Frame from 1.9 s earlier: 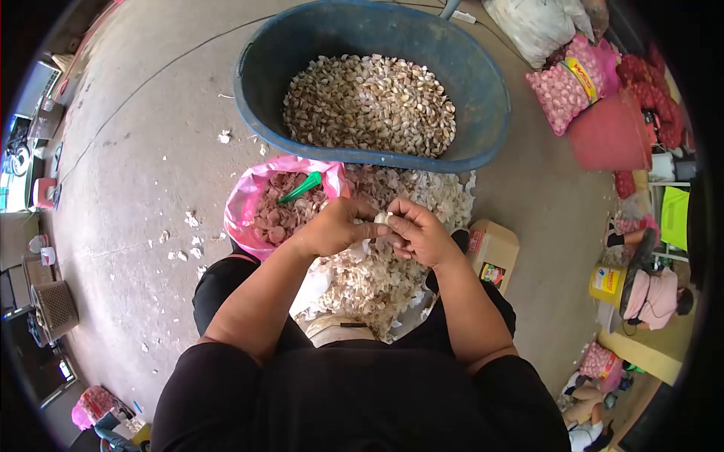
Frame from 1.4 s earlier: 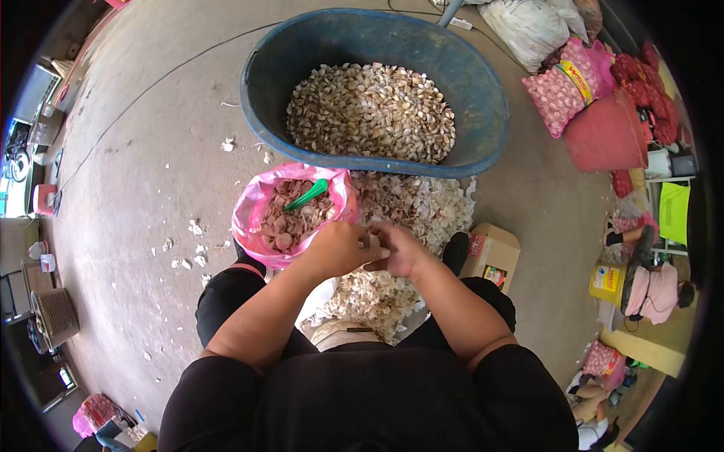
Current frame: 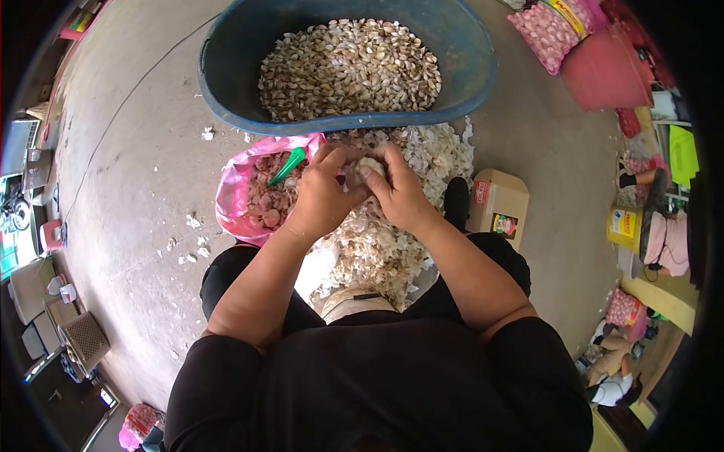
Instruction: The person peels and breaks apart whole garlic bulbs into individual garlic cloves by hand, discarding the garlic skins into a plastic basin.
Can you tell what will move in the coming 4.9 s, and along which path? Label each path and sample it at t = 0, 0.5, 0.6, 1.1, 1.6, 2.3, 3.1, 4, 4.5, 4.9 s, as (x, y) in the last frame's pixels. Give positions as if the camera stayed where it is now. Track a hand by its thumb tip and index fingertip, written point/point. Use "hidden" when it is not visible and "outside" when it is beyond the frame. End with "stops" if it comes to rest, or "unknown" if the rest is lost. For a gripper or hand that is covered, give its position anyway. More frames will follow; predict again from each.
garlic bulb: (368, 169) (369, 172) (369, 173) (370, 176) (356, 170) (350, 172) (353, 180) (363, 185) (354, 185) (354, 184)
left hand: (366, 189)/(358, 154) (368, 164)/(371, 167) (363, 165)/(371, 167) (347, 155)/(366, 159) (360, 170)/(359, 165) (356, 180)/(351, 162) (362, 190)/(357, 171) (352, 182)/(360, 171) (356, 186)/(363, 172) (361, 185)/(361, 178)
right hand: (363, 170)/(369, 160) (372, 168)/(379, 172) (372, 170)/(378, 175) (400, 144)/(381, 172) (370, 160)/(374, 174) (368, 167)/(374, 177) (371, 164)/(379, 176) (380, 162)/(375, 176) (358, 207)/(377, 190) (360, 204)/(375, 189)

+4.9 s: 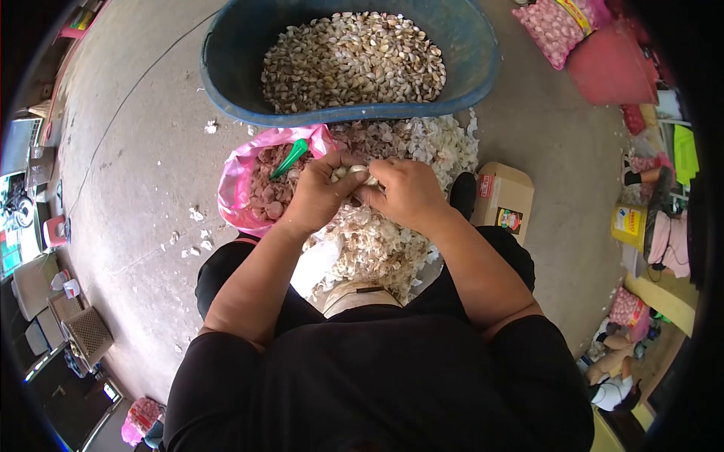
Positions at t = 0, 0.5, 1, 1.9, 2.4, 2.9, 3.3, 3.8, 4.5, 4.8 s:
garlic bulb: (356, 174) (348, 176) (331, 165) (347, 391) (361, 436) outside (383, 435) (369, 411) (367, 406) (352, 394)
left hand: (363, 175)/(363, 168) (356, 174)/(356, 171) (341, 164)/(335, 156) (342, 396)/(329, 380) (360, 444)/(357, 430) outside/(380, 447) (396, 436)/(390, 430) (374, 416)/(368, 406) (377, 421)/(379, 418) (363, 400)/(365, 397)
right hand: (362, 194)/(377, 179) (360, 193)/(371, 185) (348, 181)/(360, 169) (378, 396)/(381, 388) (400, 438)/(392, 430) outside (410, 439)/(399, 432) (396, 412)/(383, 411) (396, 384)/(385, 386) (380, 388)/(374, 384)

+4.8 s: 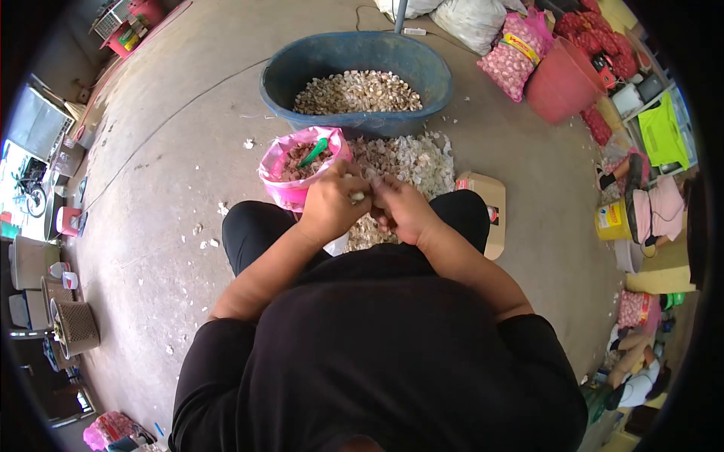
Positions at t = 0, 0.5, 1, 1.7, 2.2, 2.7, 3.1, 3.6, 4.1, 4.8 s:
garlic bulb: (358, 194) (340, 166) (357, 164) (364, 160) (370, 168) (371, 166) (369, 177) (370, 177) (368, 173) (373, 171)
left hand: (365, 199)/(367, 187) (340, 164)/(343, 154) (360, 165)/(362, 163) (359, 153)/(370, 160) (370, 170)/(373, 161) (366, 167)/(372, 163) (362, 168)/(371, 172) (368, 175)/(373, 182) (358, 166)/(368, 180) (358, 169)/(370, 182)
right hand: (377, 180)/(373, 193) (405, 100)/(387, 107) (364, 164)/(370, 162) (384, 153)/(386, 153) (371, 176)/(376, 177) (364, 176)/(361, 179) (374, 192)/(372, 203) (376, 189)/(377, 201) (362, 180)/(358, 168) (376, 172)/(366, 175)

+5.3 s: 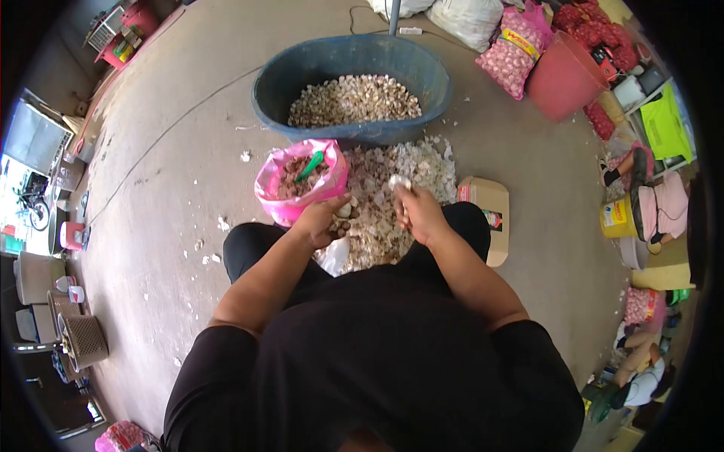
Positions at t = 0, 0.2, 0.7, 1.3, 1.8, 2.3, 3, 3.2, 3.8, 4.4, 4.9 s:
garlic bulb: (399, 183) (399, 191) (397, 177) (373, 171) (371, 184) (372, 175) (376, 175) (365, 171) (337, 140) (353, 134) (361, 139)
left hand: (347, 193)/(352, 203) (313, 82)/(327, 94) (375, 182)/(372, 173) (363, 168)/(360, 168) (357, 176)/(370, 185) (347, 181)/(352, 186) (375, 182)/(373, 170) (361, 177)/(356, 167) (334, 126)/(346, 128) (351, 126)/(349, 125) (358, 130)/(361, 141)
right hand: (397, 186)/(391, 196) (398, 193)/(396, 205) (397, 163)/(386, 167) (371, 181)/(374, 171) (364, 191)/(374, 186) (376, 172)/(373, 184) (387, 177)/(388, 169) (385, 162)/(388, 165) (364, 102)/(361, 108) (353, 142)/(353, 142) (354, 150)/(354, 153)

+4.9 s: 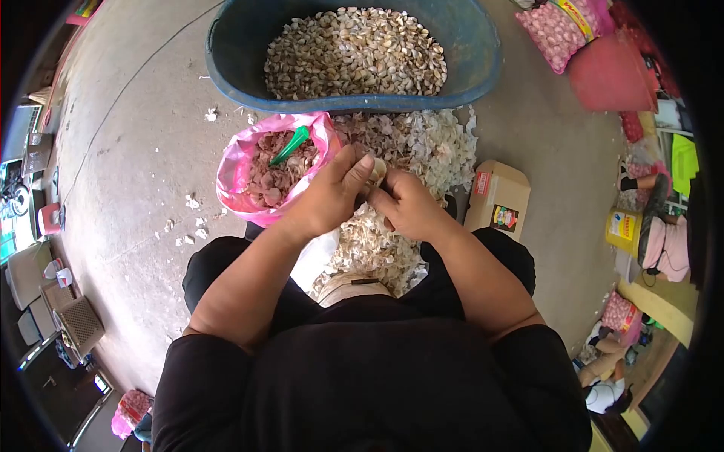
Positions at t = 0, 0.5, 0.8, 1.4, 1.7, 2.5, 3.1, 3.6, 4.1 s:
garlic bulb: (374, 169) (359, 168) (367, 175) (375, 180) (369, 174) (373, 175) (361, 172) (365, 164) (344, 149)
left hand: (372, 159)/(373, 170) (348, 152)/(365, 171) (372, 190)/(367, 174) (379, 198)/(376, 175) (367, 191)/(361, 167) (380, 188)/(380, 174) (375, 184)/(374, 170) (375, 169)/(374, 160) (349, 151)/(353, 143)
right hand: (360, 192)/(360, 187) (366, 218)/(375, 217) (380, 178)/(386, 172) (388, 190)/(395, 185) (371, 183)/(378, 168) (389, 170)/(381, 161) (376, 171)/(377, 165) (385, 163)/(386, 160) (397, 151)/(394, 149)

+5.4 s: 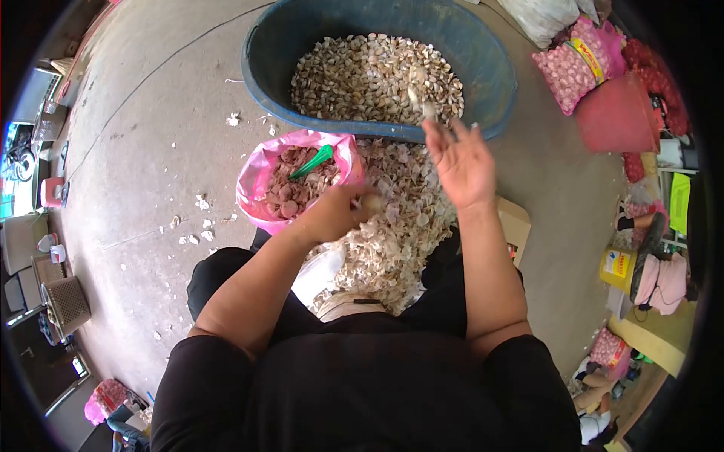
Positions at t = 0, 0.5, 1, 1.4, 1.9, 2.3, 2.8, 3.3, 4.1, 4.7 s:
garlic bulb: (369, 203) (369, 180) (391, 194) (401, 195) (397, 206) (387, 203) (378, 186) (391, 199) (396, 190) (419, 191)
left hand: (374, 212)/(373, 202) (368, 188)/(372, 177) (394, 192)/(397, 189) (401, 193)/(405, 191) (399, 197)/(394, 201) (385, 184)/(382, 194) (372, 166)/(375, 175) (388, 181)/(390, 187) (380, 177)/(384, 190) (390, 256)/(376, 249)
right hand: (471, 123)/(450, 111) (376, 195)/(380, 180) (391, 208)/(406, 202) (401, 211)/(419, 208) (384, 219)/(393, 209) (378, 219)/(394, 215) (417, 184)/(406, 192) (386, 209)/(396, 196) (398, 194)/(403, 195) (422, 178)/(413, 182)

